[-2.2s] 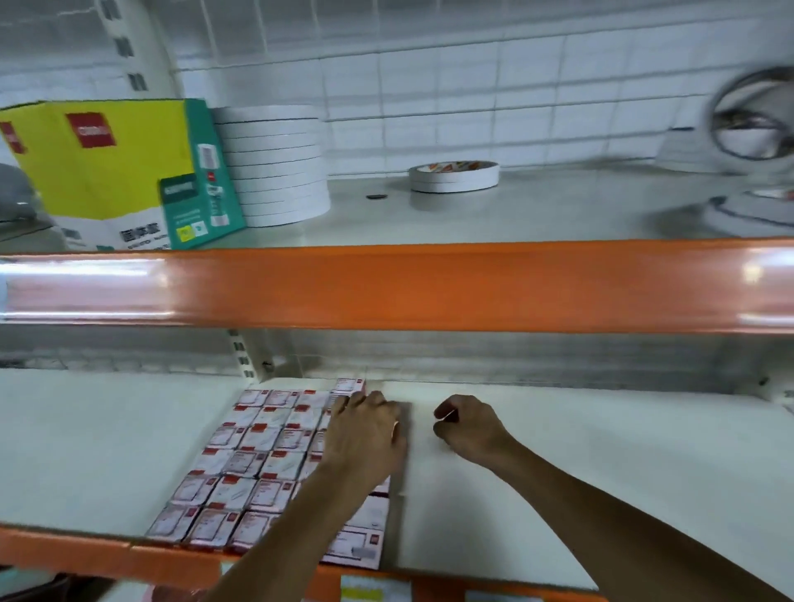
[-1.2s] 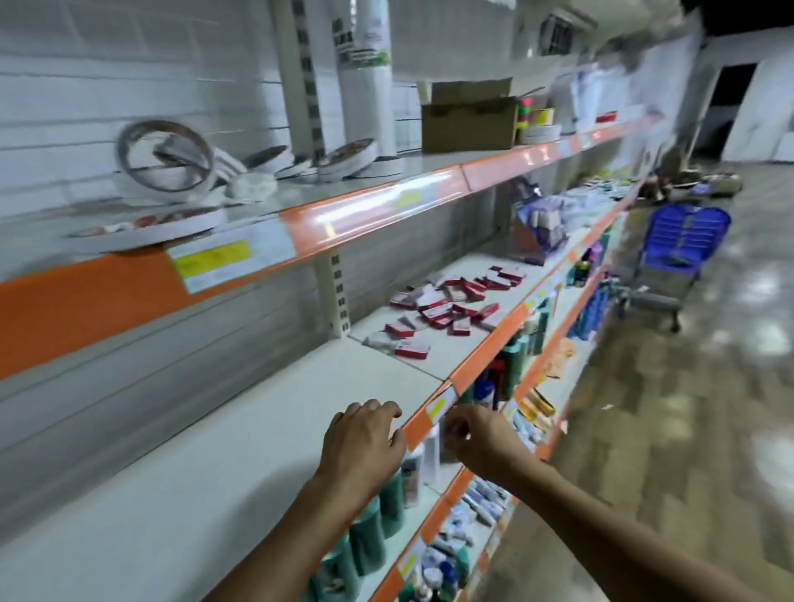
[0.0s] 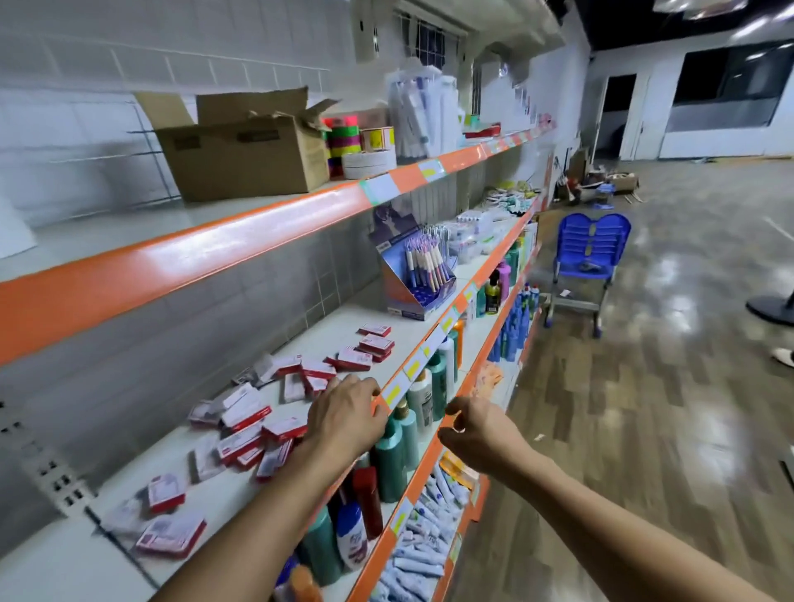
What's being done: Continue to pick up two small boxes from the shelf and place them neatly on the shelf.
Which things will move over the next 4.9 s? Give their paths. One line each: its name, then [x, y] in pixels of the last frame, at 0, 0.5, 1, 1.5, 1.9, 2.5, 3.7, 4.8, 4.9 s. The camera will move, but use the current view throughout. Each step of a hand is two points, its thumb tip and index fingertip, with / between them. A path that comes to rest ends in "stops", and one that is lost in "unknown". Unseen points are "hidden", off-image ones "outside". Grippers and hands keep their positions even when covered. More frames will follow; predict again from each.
small red and white staple box: [376, 345] [376, 345] [379, 342] [375, 339] [354, 336] [284, 443] hidden hidden hidden
small red and white staple box: [375, 330] [375, 330] [375, 330] [371, 326] [359, 313] [284, 394] outside hidden hidden
left hand: [381, 400]/[377, 387] [393, 337]/[370, 326] [400, 346]/[367, 336] [394, 341]/[364, 336] [371, 337]/[338, 333] [305, 432]/[233, 451] unknown
right hand: [441, 425]/[445, 407] [425, 334]/[426, 327] [375, 317]/[389, 323] [373, 330]/[374, 325] [364, 324]/[360, 314] [290, 409]/[272, 399] outside unknown

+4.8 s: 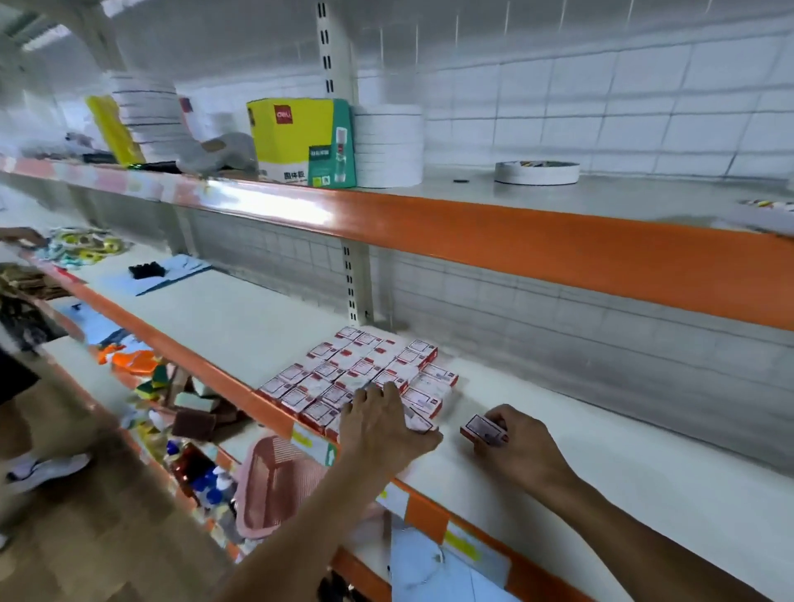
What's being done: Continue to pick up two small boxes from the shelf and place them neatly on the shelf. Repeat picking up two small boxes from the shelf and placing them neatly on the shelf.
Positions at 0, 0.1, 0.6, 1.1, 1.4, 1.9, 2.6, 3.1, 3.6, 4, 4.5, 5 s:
small red and white staple box: [419, 422] [416, 421] [433, 461] [424, 456] [421, 457] [414, 458] [412, 463] [415, 469] [415, 469] hidden hidden hidden
small red and white staple box: [484, 431] [474, 430] [469, 426] [454, 431] [443, 433] [434, 436] [428, 448] [432, 451] [432, 451] hidden hidden hidden
left hand: [440, 430]/[394, 394] [442, 430]/[397, 388] [459, 475]/[423, 438] [456, 493]/[410, 447] [452, 487]/[424, 458] [448, 491]/[417, 459] [428, 469]/[406, 466] [426, 429]/[440, 420] [598, 487]/[612, 482] outside unknown
right hand: [476, 445]/[482, 428] [468, 444]/[473, 429] [471, 446]/[471, 426] [447, 449]/[454, 429] [437, 458]/[441, 433] [430, 457]/[433, 431] [459, 448]/[435, 435] [467, 465]/[449, 429] [666, 552]/[658, 519] outside unknown

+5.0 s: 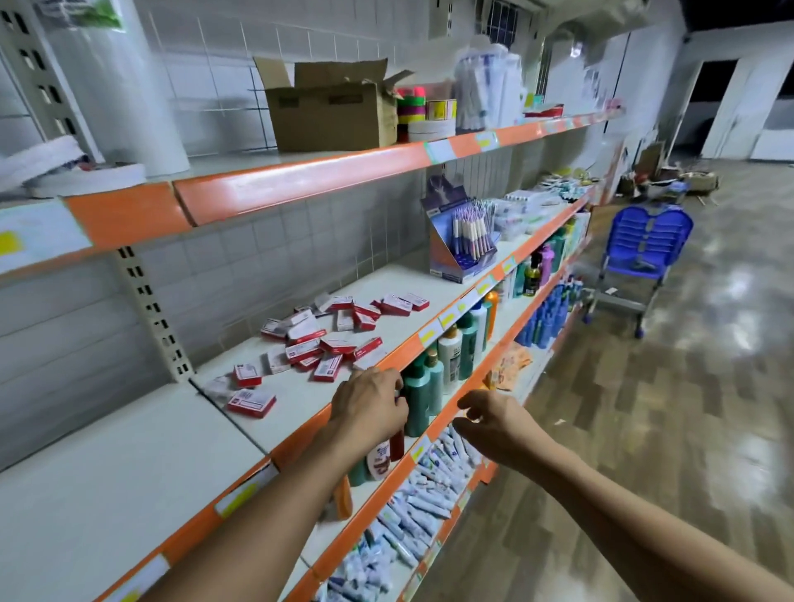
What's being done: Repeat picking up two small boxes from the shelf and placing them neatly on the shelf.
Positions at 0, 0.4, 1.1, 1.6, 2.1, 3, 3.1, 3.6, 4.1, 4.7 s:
small red and white staple box: [395, 305] [395, 305] [395, 305] [402, 312] [403, 306] [393, 320] [393, 320] [395, 321] [379, 317] [338, 341]
small red and white staple box: [416, 302] [416, 302] [416, 302] [405, 294] [409, 297] [407, 299] [408, 299] [409, 294] [399, 291] [366, 307]
left hand: [403, 389]/[399, 377] [411, 333]/[407, 322] [393, 312]/[396, 290] [408, 311]/[398, 296] [417, 305]/[401, 294] [405, 317]/[383, 309] [405, 316]/[384, 310] [407, 324]/[391, 312] [385, 305]/[373, 300] [344, 332]/[332, 327]
right hand: [457, 418]/[458, 402] [454, 351]/[454, 343] [420, 294]/[428, 298] [409, 300]/[415, 290] [414, 302]/[412, 290] [414, 308]/[397, 298] [417, 307]/[399, 298] [416, 306]/[408, 292] [395, 290]/[394, 284] [364, 304]/[359, 305]

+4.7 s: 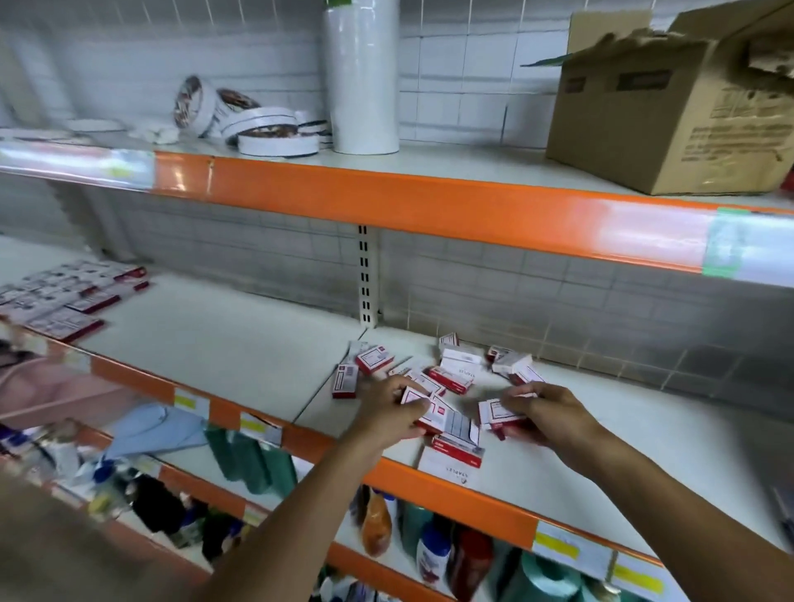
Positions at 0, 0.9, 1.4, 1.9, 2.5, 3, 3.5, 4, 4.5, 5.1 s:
small red and white staple box: [424, 408] [398, 412] [274, 410] [101, 409] [43, 364] [50, 305] [62, 284] [78, 281] [91, 280] [127, 290]
small red and white staple box: [505, 411] [449, 391] [328, 376] [178, 372] [120, 336] [131, 299] [109, 300] [101, 310] [108, 313] [108, 313]
left hand: [432, 405]/[424, 388] [411, 421]/[407, 397] [272, 417]/[279, 395] [94, 414]/[106, 408] [32, 366]/[41, 363] [46, 307]/[48, 302] [56, 285]/[60, 281] [71, 284]/[82, 282] [90, 282]/[105, 280] [101, 280]/[112, 277]
right hand: [505, 404]/[499, 400] [449, 383]/[439, 373] [315, 387]/[320, 364] [156, 376]/[167, 373] [92, 340]/[110, 336] [108, 305]/[121, 300] [81, 301]/[93, 296] [79, 302]/[89, 302] [101, 272]/[102, 277] [132, 289]/[140, 290]

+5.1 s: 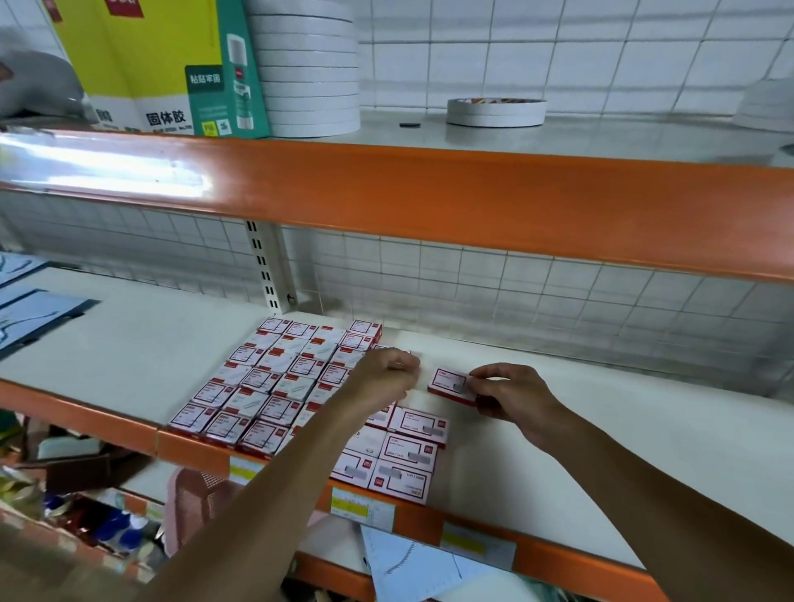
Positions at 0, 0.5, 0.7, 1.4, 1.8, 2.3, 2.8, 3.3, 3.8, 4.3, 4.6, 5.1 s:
small red and white staple box: [399, 480] [399, 480] [399, 480] [399, 480] [399, 480] [399, 480] [406, 479] [408, 476] [420, 454] [433, 440] [424, 481] [400, 479]
small red and white staple box: [454, 386] [440, 407] [431, 405] [418, 405] stops
left hand: [417, 375]/[423, 366] [390, 379]/[405, 376] [398, 383]/[414, 379] [406, 408]/[420, 391] [372, 389]/[397, 393] [343, 465]/[382, 473] [358, 493]/[404, 488] [355, 489]/[402, 488] [413, 438]/[443, 399] [418, 438]/[427, 412] [390, 427]/[407, 424] [397, 406]/[422, 417]
right hand: [467, 385]/[470, 383] [451, 409]/[457, 401] [444, 410]/[445, 398] [443, 433]/[440, 396] [411, 486]/[438, 483] [409, 478]/[426, 478] [418, 478]/[437, 515] [419, 478]/[427, 493] [430, 446]/[418, 430] [442, 449]/[442, 437] [424, 479]/[429, 465] [419, 477]/[419, 467]

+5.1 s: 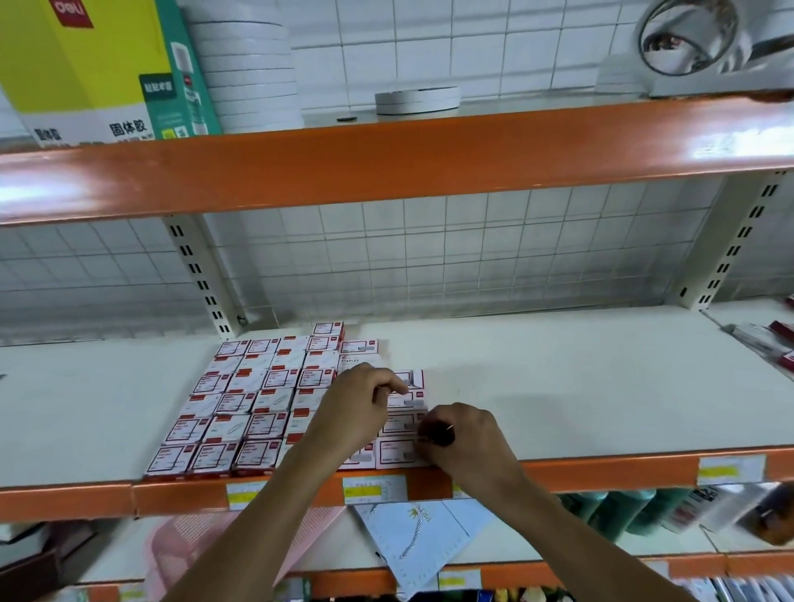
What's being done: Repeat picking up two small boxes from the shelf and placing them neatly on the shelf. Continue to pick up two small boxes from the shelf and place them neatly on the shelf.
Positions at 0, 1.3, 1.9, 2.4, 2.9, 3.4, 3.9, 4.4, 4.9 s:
left hand: [384, 385]/[409, 388] [428, 360]/[472, 354] outside outside outside outside outside outside outside
right hand: [421, 441]/[418, 433] [541, 422]/[530, 405] outside outside outside outside outside outside outside

